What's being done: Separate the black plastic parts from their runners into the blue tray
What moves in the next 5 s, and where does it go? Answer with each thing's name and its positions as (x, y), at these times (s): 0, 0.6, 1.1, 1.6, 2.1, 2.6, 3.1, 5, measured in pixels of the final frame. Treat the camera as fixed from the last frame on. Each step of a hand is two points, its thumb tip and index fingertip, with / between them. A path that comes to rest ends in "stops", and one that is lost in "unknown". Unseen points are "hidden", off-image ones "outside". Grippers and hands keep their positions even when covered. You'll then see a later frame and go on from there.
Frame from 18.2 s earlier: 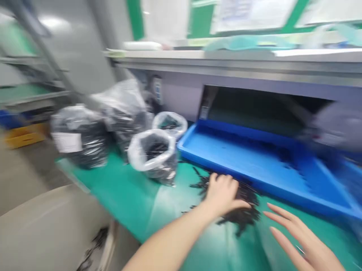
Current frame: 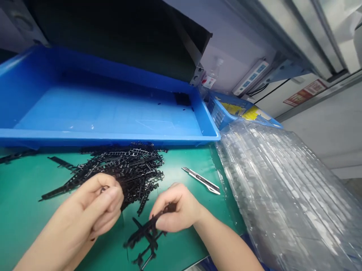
black branched plastic runner: (148, 239) (149, 250) (145, 207) (146, 204) (213, 146) (219, 152) (224, 152) (243, 155)
handful of black perforated plastic strips: (105, 190) (108, 222) (113, 207) (118, 208) (118, 202) (120, 203) (121, 206) (119, 214)
left hand: (117, 190)/(105, 207) (135, 235)/(137, 221) (125, 205)/(124, 210) (125, 206)/(124, 195) (128, 201)/(128, 204) (131, 199)/(131, 204) (131, 201)/(132, 209) (128, 209)/(129, 218)
right hand: (153, 225)/(153, 224) (168, 188)/(146, 206) (146, 203)/(145, 198) (142, 201)/(140, 200) (209, 146)/(208, 150) (214, 154)/(216, 154) (218, 149)/(217, 150) (237, 150)/(239, 149)

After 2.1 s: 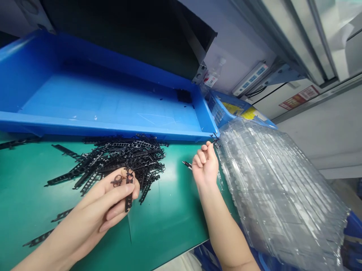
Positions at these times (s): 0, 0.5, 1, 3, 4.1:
black branched plastic runner: (214, 141) (218, 147) (223, 148) (241, 150) (235, 151)
handful of black perforated plastic strips: (126, 187) (128, 188) (130, 191) (127, 198) (134, 197)
left hand: (136, 186)/(134, 190) (139, 184)/(137, 190) (139, 186)/(139, 194) (137, 193)/(136, 202) (141, 194)/(139, 205)
right hand: (210, 141)/(208, 144) (213, 150)/(215, 149) (217, 145)/(216, 145) (235, 146)/(237, 144) (227, 147)/(230, 143)

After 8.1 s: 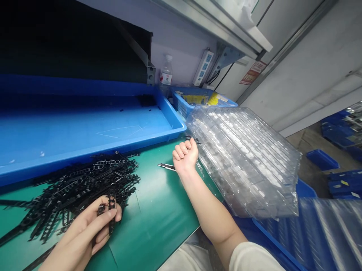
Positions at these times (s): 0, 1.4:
black branched plastic runner: (193, 141) (208, 141)
left hand: (120, 205)/(115, 214) (113, 205)/(113, 221)
right hand: (190, 139)/(189, 149) (201, 136)/(199, 130)

